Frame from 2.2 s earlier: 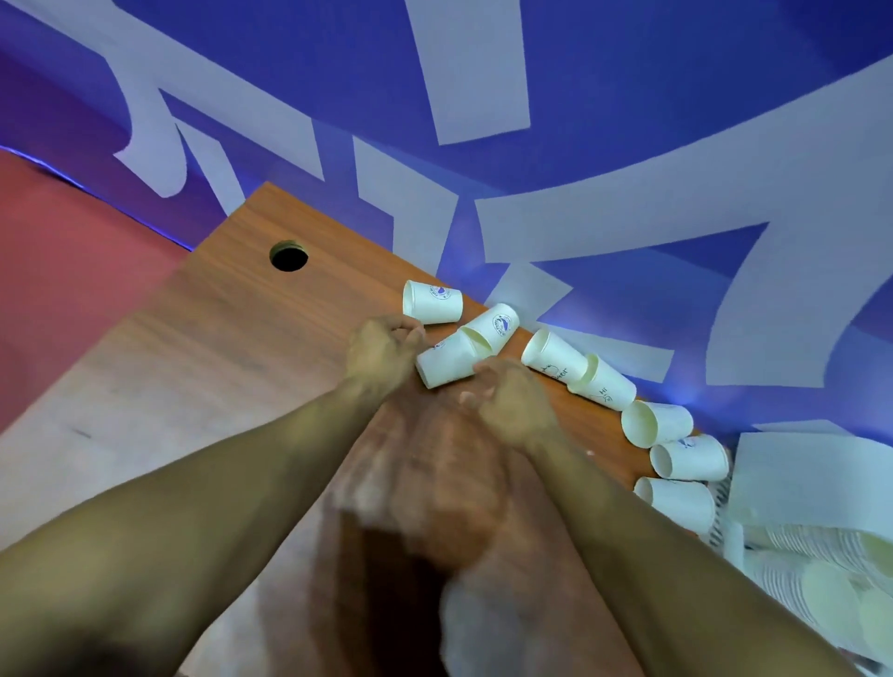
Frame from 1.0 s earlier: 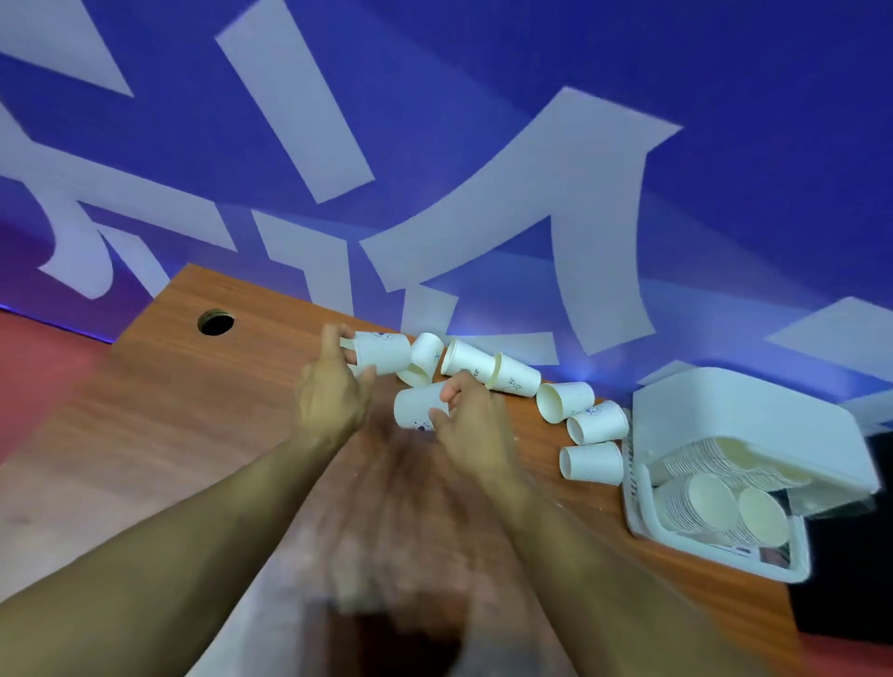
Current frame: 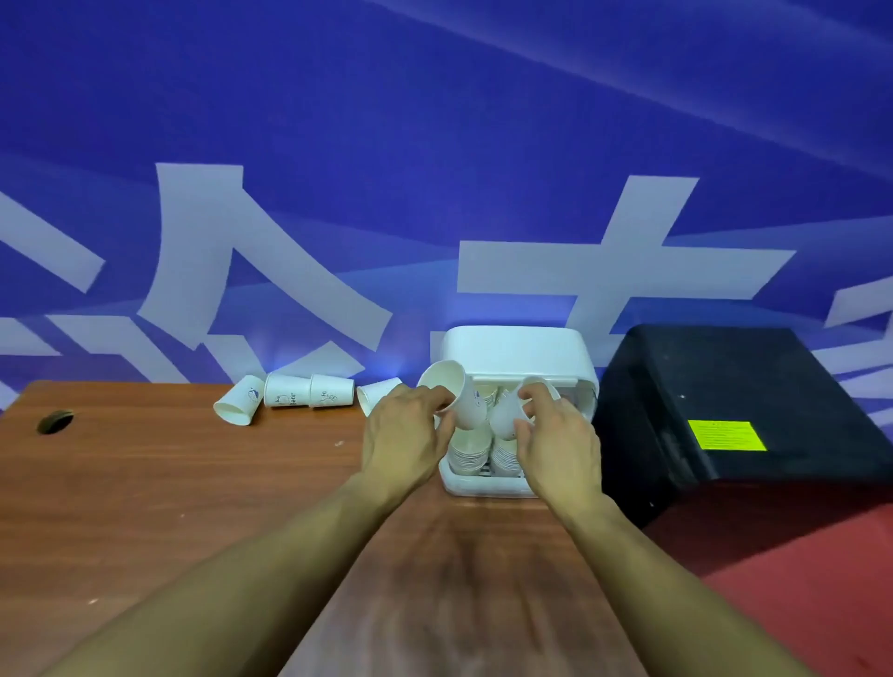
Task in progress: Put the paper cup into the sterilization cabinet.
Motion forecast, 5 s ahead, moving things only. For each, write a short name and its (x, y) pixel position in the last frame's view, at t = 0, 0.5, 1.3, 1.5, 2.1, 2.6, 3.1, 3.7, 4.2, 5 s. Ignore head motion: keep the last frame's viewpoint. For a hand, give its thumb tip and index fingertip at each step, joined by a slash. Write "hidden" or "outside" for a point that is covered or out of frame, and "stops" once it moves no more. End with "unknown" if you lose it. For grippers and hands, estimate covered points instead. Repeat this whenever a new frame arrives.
white paper cup: (453, 392) (460, 402) (471, 426) (470, 430) (468, 430) (468, 430) (468, 430) (468, 430) (468, 430) hidden
white paper cup: (519, 406) (520, 418) (512, 427) (513, 429) (518, 434) (518, 434) (518, 434) (518, 434) (518, 434) hidden
white paper cup: (240, 401) (240, 401) (240, 401) (240, 401) (240, 401) (240, 401) (240, 401) (240, 401) (232, 403) (415, 366)
white paper cup: (287, 391) (287, 391) (287, 391) (287, 391) (287, 391) (287, 391) (287, 391) (284, 383) (259, 375) (471, 374)
left hand: (452, 408)/(447, 407) (462, 418)/(456, 422) (479, 435)/(465, 456) (481, 441)/(471, 450) (421, 461)/(421, 447) (291, 469)/(291, 459) (240, 446)/(243, 441) (246, 418)/(253, 412) (210, 410)/(207, 408) (426, 381)/(423, 382)
right hand: (520, 419)/(522, 392) (521, 444)/(512, 422) (505, 447)/(499, 447) (505, 450)/(498, 448) (459, 460)/(457, 442) (342, 466)/(342, 442) (258, 469)/(265, 440) (253, 414)/(262, 402) (257, 406)/(249, 399) (466, 385)/(465, 384)

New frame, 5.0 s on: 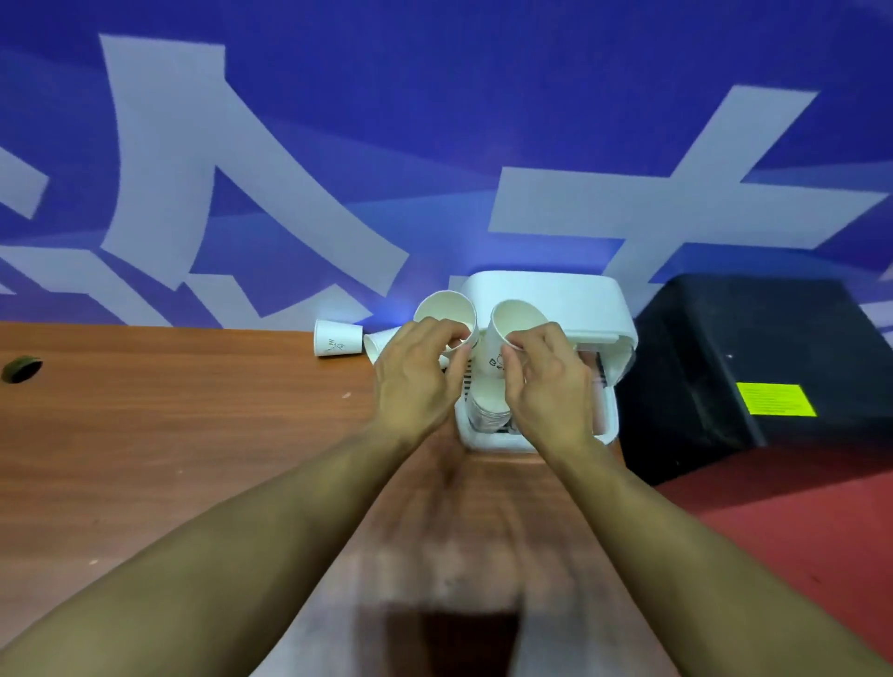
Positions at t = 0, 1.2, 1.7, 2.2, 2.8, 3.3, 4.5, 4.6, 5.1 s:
white paper cup: (446, 321) (509, 367) (497, 388) (500, 389) (500, 386) (500, 386) hidden hidden hidden
white paper cup: (512, 332) (559, 395) (548, 392) (546, 389) (556, 393) (556, 393) (556, 393) (556, 393) hidden
white paper cup: (338, 338) (338, 338) (338, 338) (338, 338) (338, 338) (338, 338) (400, 339) (433, 340) (509, 355)
white paper cup: (416, 393) (416, 393) (416, 393) (416, 393) (416, 393) (411, 389) (442, 384) (473, 384) (588, 368)
left hand: (466, 342)/(462, 342) (526, 385)/(524, 381) (519, 403)/(511, 400) (523, 407)/(514, 408) (428, 384)/(417, 371) (340, 347)/(334, 345) (380, 345)/(376, 341) (413, 348)/(410, 347) (520, 379)/(514, 373)
right hand: (512, 347)/(510, 345) (550, 413)/(551, 415) (537, 411)/(539, 406) (535, 409)/(537, 405) (474, 409)/(478, 386) (392, 393)/(408, 377) (460, 386)/(465, 364) (490, 387)/(493, 368) (587, 390)/(581, 389)

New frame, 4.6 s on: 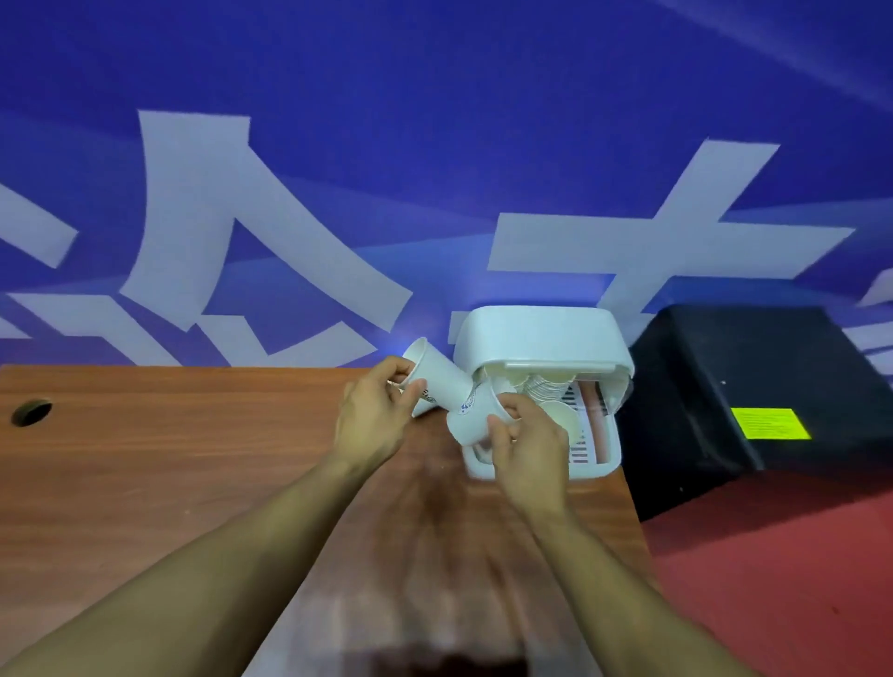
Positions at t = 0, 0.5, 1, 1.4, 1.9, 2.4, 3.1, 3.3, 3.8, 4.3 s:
white paper cup: (438, 374) (513, 386) (509, 397) (508, 404) (503, 420) (507, 416) (507, 416) (507, 416) (507, 416) hidden
white paper cup: (396, 378) (396, 378) (396, 378) (396, 378) (396, 378) (396, 378) (397, 374) (397, 378) (374, 386) (419, 352)
white paper cup: (428, 390) (428, 390) (428, 390) (428, 390) (428, 390) (428, 390) (424, 385) (424, 388) (410, 398) (452, 382)
white paper cup: (479, 416) (590, 398) (564, 422) stops
left hand: (421, 383)/(417, 382) (524, 411)/(518, 405) (516, 416)/(514, 410) (519, 425)/(518, 420) (515, 434)/(510, 446) (512, 431)/(506, 412) (402, 378)/(400, 377) (401, 379)/(400, 379) (362, 384)/(364, 382) (407, 361)/(387, 333)
right hand: (495, 419)/(497, 400) (588, 419)/(582, 418) (562, 431)/(565, 444) (563, 433)/(563, 450) (545, 430)/(556, 452) (542, 423)/(549, 415) (406, 392)/(422, 380) (406, 392)/(418, 383) (410, 399)/(417, 397) (454, 371)/(463, 338)

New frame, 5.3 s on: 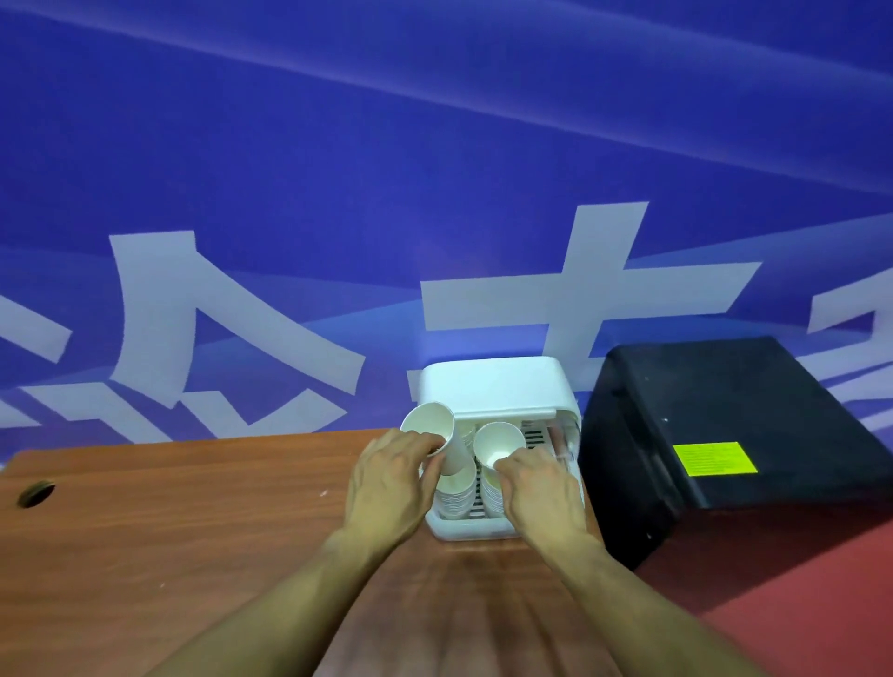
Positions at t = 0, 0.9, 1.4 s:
white paper cup: (434, 433) (454, 450) (451, 473)
white paper cup: (498, 448) (504, 472) (503, 473)
left hand: (439, 456)/(438, 451) (460, 469)/(458, 472) (462, 490)/(457, 481)

